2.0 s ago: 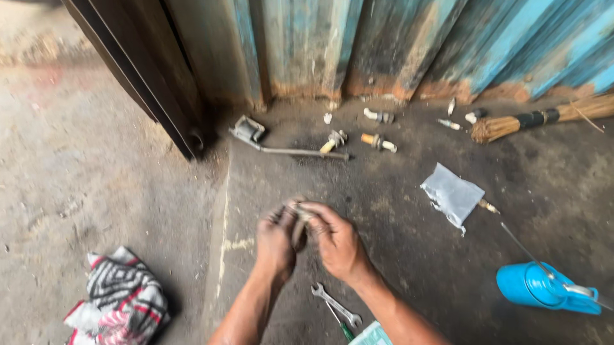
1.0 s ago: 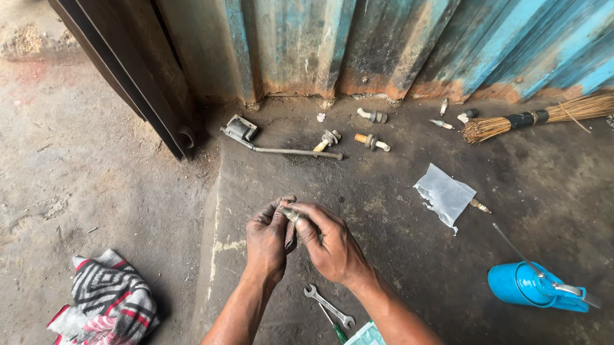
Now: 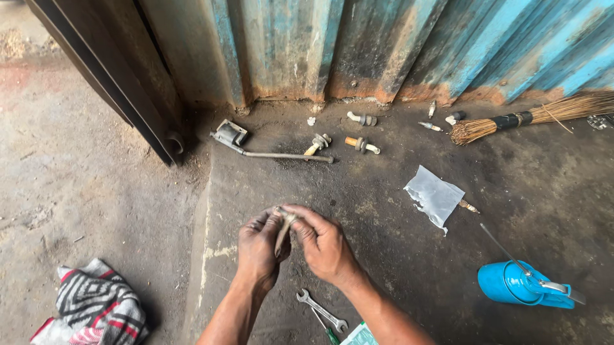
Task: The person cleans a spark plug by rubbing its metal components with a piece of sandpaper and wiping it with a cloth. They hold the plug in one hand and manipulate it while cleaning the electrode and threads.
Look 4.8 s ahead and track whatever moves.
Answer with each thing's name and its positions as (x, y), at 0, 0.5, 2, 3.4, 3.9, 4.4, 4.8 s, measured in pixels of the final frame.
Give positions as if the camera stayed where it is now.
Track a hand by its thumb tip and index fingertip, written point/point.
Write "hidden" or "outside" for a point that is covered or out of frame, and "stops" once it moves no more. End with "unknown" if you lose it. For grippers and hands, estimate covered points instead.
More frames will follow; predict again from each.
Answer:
spark plug: (289, 218) (292, 216) (285, 217) (285, 211) (308, 201) (306, 195) (303, 197)
small piece of sandpaper: (282, 237) (282, 234) (278, 231) (282, 231) (285, 205) (294, 208) (294, 214)
left hand: (275, 214)/(285, 209) (275, 209)/(287, 207) (274, 207)/(283, 202) (273, 200)/(282, 193) (283, 214)/(281, 187) (299, 213)/(290, 190) (292, 212)/(285, 188)
right hand: (291, 224)/(280, 210) (297, 217)/(285, 208) (293, 221)/(280, 211) (296, 218)/(284, 201) (312, 208)/(303, 193) (311, 206)/(305, 189) (304, 209)/(302, 196)

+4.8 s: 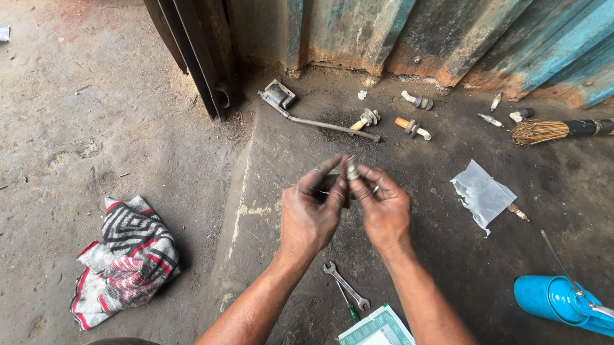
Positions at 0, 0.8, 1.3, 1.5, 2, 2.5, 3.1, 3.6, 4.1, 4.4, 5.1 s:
spark plug: (352, 172) (333, 184) (351, 176) (353, 173) (339, 175) (331, 185) (360, 171) (345, 173) (334, 180) (337, 179) (348, 171)
small piece of sandpaper: (344, 187) (337, 175) (344, 185) (349, 195) (336, 168) (332, 172) (331, 180) (337, 188) (329, 169) (329, 167) (339, 177)
left hand: (342, 185)/(338, 158) (330, 181)/(332, 159) (336, 186)/(337, 166) (338, 187)/(336, 164) (329, 182)/(325, 154) (329, 182)/(320, 152) (323, 177)/(312, 154) (334, 184)/(327, 159) (327, 181)/(320, 156) (326, 181)/(322, 155) (333, 185)/(330, 158)
right hand: (351, 184)/(351, 170) (344, 191)/(344, 180) (350, 184)/(351, 175) (353, 180)/(355, 169) (348, 179)/(349, 169) (342, 188)/(344, 178) (371, 173)/(359, 170) (349, 181)/(348, 167) (342, 185)/(345, 176) (345, 185)/(348, 175) (346, 181)/(349, 175)

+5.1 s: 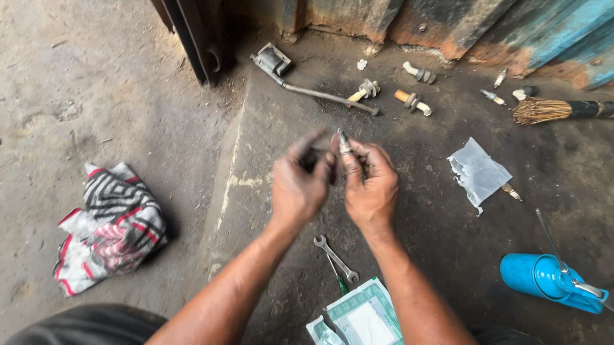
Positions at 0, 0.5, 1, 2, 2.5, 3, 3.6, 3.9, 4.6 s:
spark plug: (344, 146) (340, 148) (328, 152) (345, 146) (324, 156) (344, 148) (340, 146) (337, 145) (321, 158)
small piece of sandpaper: (335, 151) (329, 157) (319, 147) (332, 150) (321, 138) (336, 154) (328, 146) (323, 144) (319, 141)
left hand: (328, 159)/(326, 131) (327, 160)/(321, 135) (319, 156)/(315, 133) (327, 153)/(320, 129) (317, 151)/(312, 126) (330, 161)/(325, 133) (325, 155)/(315, 128) (324, 150)/(312, 129) (314, 153)/(310, 126)
right hand: (342, 156)/(345, 149) (341, 155)/(342, 147) (336, 158)/(339, 151) (350, 153)/(344, 138) (331, 165)/(328, 150) (343, 157)/(344, 139) (347, 153)/(343, 141) (340, 158)/(337, 143) (332, 167)/(331, 153)

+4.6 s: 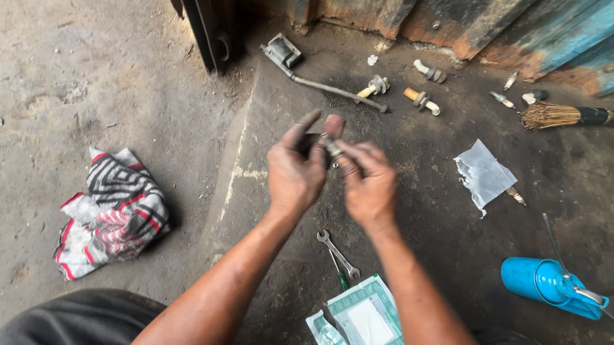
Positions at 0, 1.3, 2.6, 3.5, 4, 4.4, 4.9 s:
spark plug: (333, 149) (354, 162) (363, 158) (340, 132) (357, 147) (354, 153) (371, 172)
small piece of sandpaper: (333, 130) (343, 175) (377, 132) (351, 152) (372, 141) (372, 138) (382, 139)
left hand: (327, 143)/(325, 115) (342, 144)/(345, 145) (353, 161)/(359, 154) (334, 134)/(334, 132) (353, 145)/(353, 140) (352, 151)/(353, 150) (345, 175)/(360, 167)
right hand: (344, 158)/(343, 144) (367, 143)/(351, 137) (372, 138)/(373, 142) (344, 157)/(348, 156) (368, 149)/(376, 148) (364, 144)/(371, 148) (384, 141)/(378, 141)

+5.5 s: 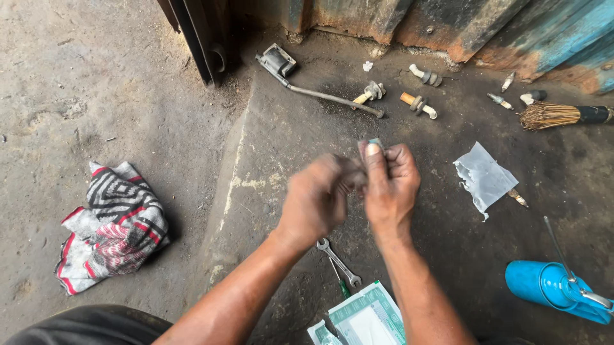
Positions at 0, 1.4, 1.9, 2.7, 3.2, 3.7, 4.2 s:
spark plug: hidden (337, 167) (321, 159) (323, 159) (331, 168) (331, 168) (335, 173)
small piece of sandpaper: (370, 148) (346, 156) (342, 166) (347, 165) (354, 164) (354, 169) (334, 164)
left hand: (355, 180)/(357, 169) (338, 178)/(333, 152) (339, 179)/(328, 179) (347, 189)/(338, 190) (350, 198)/(334, 199) (326, 176)/(320, 177) (334, 186)/(330, 184)
right hand: (371, 149)/(375, 161) (348, 162)/(351, 155) (350, 172)/(353, 149) (352, 168)/(356, 162) (361, 160)/(361, 152) (355, 170)/(359, 158) (336, 171)/(343, 164)

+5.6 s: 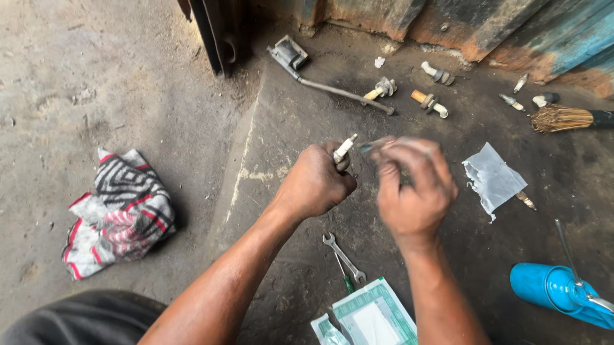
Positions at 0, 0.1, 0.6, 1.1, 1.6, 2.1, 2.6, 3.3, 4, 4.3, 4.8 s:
spark plug: (342, 150) (342, 152) (340, 151) (327, 152) (354, 152) (352, 155) (346, 159) (341, 154) stops
small piece of sandpaper: (370, 147) (353, 165) (349, 163) (366, 160) (389, 147) (370, 159) (367, 154) (348, 160) (360, 150) stops
left hand: (350, 179)/(342, 172) (355, 178)/(353, 170) (346, 178)/(343, 168) (312, 126)/(345, 139) (348, 145)/(357, 132) (345, 141)/(353, 139) (344, 140)/(348, 140) (340, 139)/(345, 137) stops
right hand: (374, 155)/(376, 154) (362, 159)/(363, 155) (354, 161)/(359, 157) (363, 156)/(364, 150) (391, 144)/(397, 136) (373, 158)/(377, 151) (377, 153)/(376, 141) (359, 161)/(358, 152) (369, 157)/(366, 148) stops

